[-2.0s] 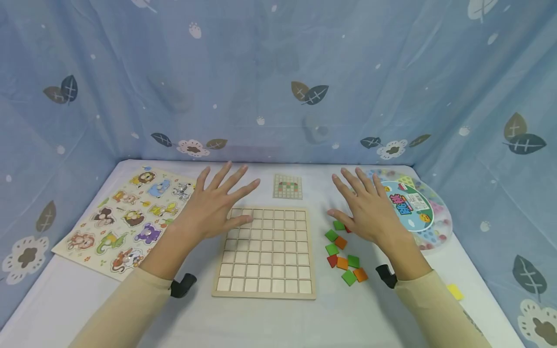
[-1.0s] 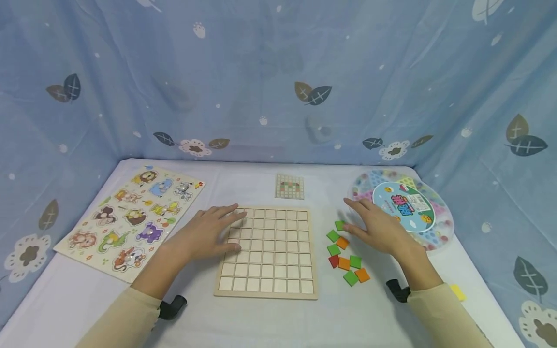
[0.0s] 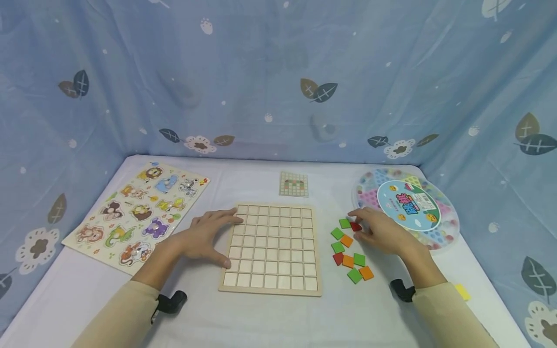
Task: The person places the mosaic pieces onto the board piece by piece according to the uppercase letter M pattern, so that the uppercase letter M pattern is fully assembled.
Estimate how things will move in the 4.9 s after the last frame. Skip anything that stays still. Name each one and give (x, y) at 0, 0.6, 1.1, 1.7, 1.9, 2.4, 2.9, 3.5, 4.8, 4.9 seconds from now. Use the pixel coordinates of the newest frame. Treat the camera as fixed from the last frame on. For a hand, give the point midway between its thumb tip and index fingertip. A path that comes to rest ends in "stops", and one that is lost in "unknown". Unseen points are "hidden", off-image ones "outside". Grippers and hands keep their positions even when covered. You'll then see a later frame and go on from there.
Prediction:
red quarter-circle mosaic tile: (356, 227) (355, 228) (343, 221) (319, 216) (312, 215) (299, 215) (284, 219) (265, 219) (252, 223) (253, 223)
right hand: (354, 228) (355, 232) (344, 225) (323, 221) (314, 220) (301, 218) (285, 221) (265, 222) (252, 226) (252, 227)

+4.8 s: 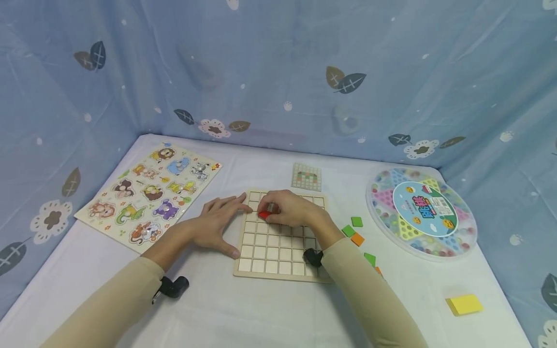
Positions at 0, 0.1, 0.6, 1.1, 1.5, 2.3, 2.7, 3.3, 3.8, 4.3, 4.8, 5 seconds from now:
right hand: (263, 218) (263, 218) (263, 219) (264, 220) (266, 218) (295, 214) (317, 213) (343, 211) (357, 214) (358, 221) stops

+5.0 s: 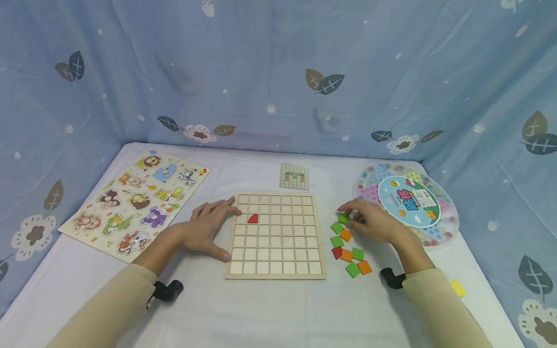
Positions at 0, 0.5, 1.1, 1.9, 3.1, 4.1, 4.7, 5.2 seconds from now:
green square mosaic tile: (343, 218) (341, 205) (323, 197) (296, 196) (266, 214) stops
right hand: (346, 218) (343, 206) (325, 199) (299, 197) (266, 215) (263, 217) (264, 218) (279, 216)

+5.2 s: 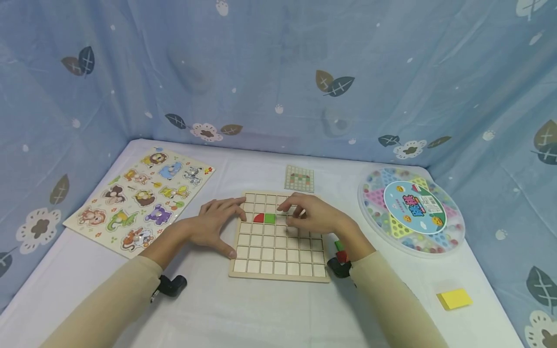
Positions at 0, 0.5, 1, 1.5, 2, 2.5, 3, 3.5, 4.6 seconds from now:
orange square mosaic tile: (352, 239) (352, 239) (352, 239) (352, 239) (352, 239) (352, 241) (352, 241) (350, 239) (331, 217)
right hand: (284, 217) (308, 221) (328, 224) (341, 227) (354, 237) (353, 242) (354, 244) (352, 241) (336, 220)

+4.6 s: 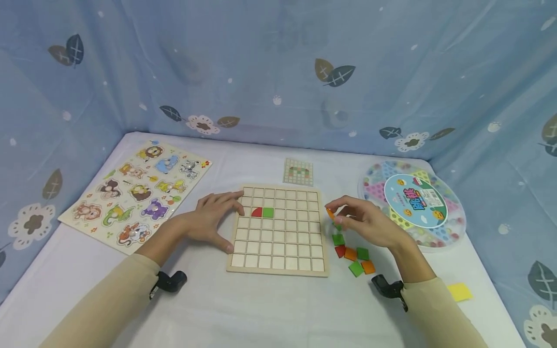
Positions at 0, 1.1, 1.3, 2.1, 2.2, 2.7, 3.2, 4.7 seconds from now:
orange square mosaic tile: (330, 213) (291, 208) (286, 208) (280, 212) stops
right hand: (335, 215) (292, 209) (287, 210) (279, 213) (278, 213) (278, 215) (282, 215) (330, 215)

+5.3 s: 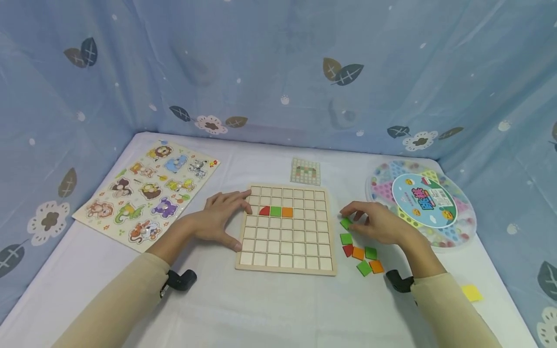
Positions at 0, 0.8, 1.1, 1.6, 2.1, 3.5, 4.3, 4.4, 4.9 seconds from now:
green square mosaic tile: (346, 222) (348, 225) (346, 220) (340, 213) (330, 203) (300, 206) (300, 212) stops
right hand: (348, 224) (349, 225) (348, 220) (343, 214) (333, 204) (300, 208) (299, 212) stops

